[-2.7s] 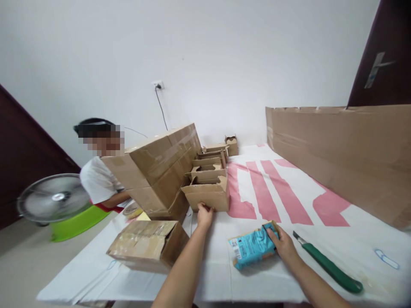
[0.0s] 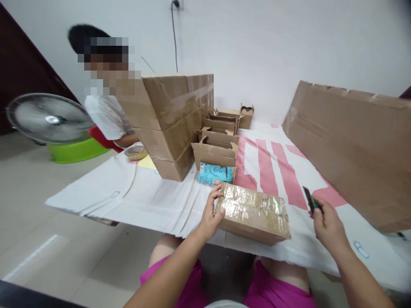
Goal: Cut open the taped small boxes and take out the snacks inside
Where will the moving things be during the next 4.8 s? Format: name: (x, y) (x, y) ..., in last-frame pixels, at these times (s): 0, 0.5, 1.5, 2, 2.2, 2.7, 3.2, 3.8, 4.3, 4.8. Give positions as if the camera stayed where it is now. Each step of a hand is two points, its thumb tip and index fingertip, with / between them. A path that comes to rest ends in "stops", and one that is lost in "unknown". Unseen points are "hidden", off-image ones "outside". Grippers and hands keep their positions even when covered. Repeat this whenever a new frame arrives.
green utility knife: (316, 210) (243, 199) (258, 208) (265, 203) (255, 204) (257, 208) (261, 209) (267, 210) (296, 217) (314, 226)
right hand: (315, 209)/(310, 197) (250, 199)/(232, 193) (268, 208)/(251, 206) (280, 203)/(257, 199) (267, 204)/(248, 200) (267, 206)/(250, 204) (270, 207)/(254, 206) (275, 211)/(259, 208) (310, 217)/(286, 216) (310, 218)/(297, 210)

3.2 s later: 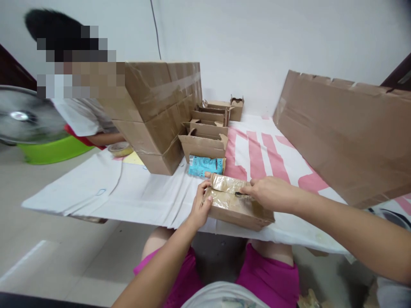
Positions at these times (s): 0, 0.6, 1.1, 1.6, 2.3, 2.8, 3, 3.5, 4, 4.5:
green utility knife: (247, 195) (252, 197) (278, 201) (297, 208) hidden hidden hidden (294, 224) stops
right hand: (255, 194)/(241, 194) (260, 196)/(246, 195) (291, 200)/(270, 201) (294, 202)/(283, 196) (260, 196)/(255, 194) (239, 194)/(237, 196) (248, 193)/(245, 197) (302, 200)/(307, 205) (320, 229)/(322, 226) (278, 197)/(273, 189)

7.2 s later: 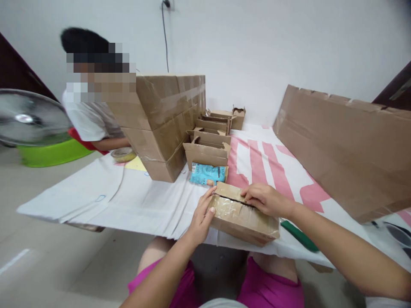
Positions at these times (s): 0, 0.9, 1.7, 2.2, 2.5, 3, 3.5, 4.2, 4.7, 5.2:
right hand: (248, 200)/(247, 205) (263, 193)/(272, 194) (240, 199)/(238, 199) (236, 190)/(236, 195) (237, 189)/(238, 194) (238, 195)/(239, 192) (241, 184)/(237, 179) (235, 189)/(234, 193) (240, 186)/(244, 183) (240, 195)/(239, 194)

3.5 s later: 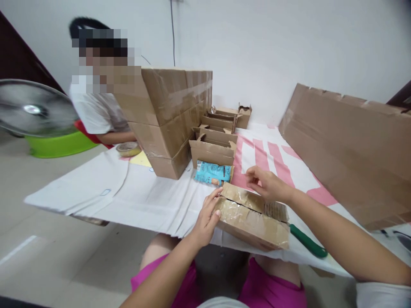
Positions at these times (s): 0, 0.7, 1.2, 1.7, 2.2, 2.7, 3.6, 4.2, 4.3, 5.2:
small taped cardboard box: (252, 217) (252, 219) (252, 219) (252, 222) (252, 224) (254, 227) (254, 222) stops
right hand: (249, 185)/(245, 180) (243, 191)/(241, 195) (248, 187)/(252, 185) (248, 197)/(247, 195) (247, 192)/(256, 190) (250, 209)/(262, 209) (311, 215)/(318, 211) (335, 252)/(333, 244) (337, 249)/(336, 246) (337, 247)/(341, 255)

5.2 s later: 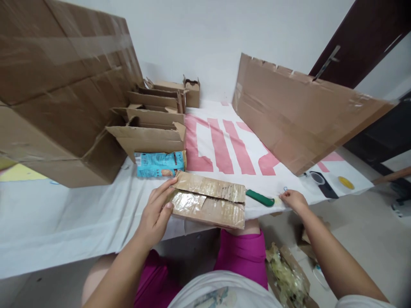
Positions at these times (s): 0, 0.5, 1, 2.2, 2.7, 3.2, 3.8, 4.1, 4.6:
small taped cardboard box: (209, 202) (208, 203) (200, 224) hidden hidden (148, 195) (143, 184) stops
yellow snack box: hidden hidden (205, 222) (213, 193) (215, 175) (241, 178) (223, 190) (229, 167) (225, 183)
right hand: (280, 196)/(283, 200) (283, 186)/(283, 182) (251, 208)/(242, 206) (221, 200)/(216, 184) (233, 185)/(234, 167) (251, 185)/(253, 169) (232, 199)/(237, 182) (236, 174)/(237, 166) (233, 189)/(233, 179)

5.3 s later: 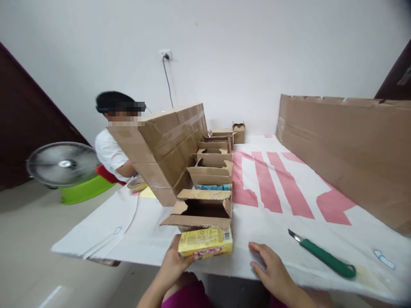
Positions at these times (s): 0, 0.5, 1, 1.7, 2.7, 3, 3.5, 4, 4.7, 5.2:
yellow snack box: (205, 242) (205, 232) (208, 223) (215, 213) (216, 212) (211, 211) hidden hidden (210, 200) (208, 199)
left hand: (200, 253)/(194, 237) (200, 237)/(197, 225) (204, 229)/(201, 216) (211, 219)/(205, 207) (209, 216)/(205, 206) (202, 216)/(198, 206) unknown
right hand: (255, 263)/(249, 246) (254, 264)/(245, 259) (253, 263)/(246, 260) (253, 263)/(246, 261) (248, 174)/(248, 169) (237, 157)/(233, 157) (227, 154)/(226, 148) unknown

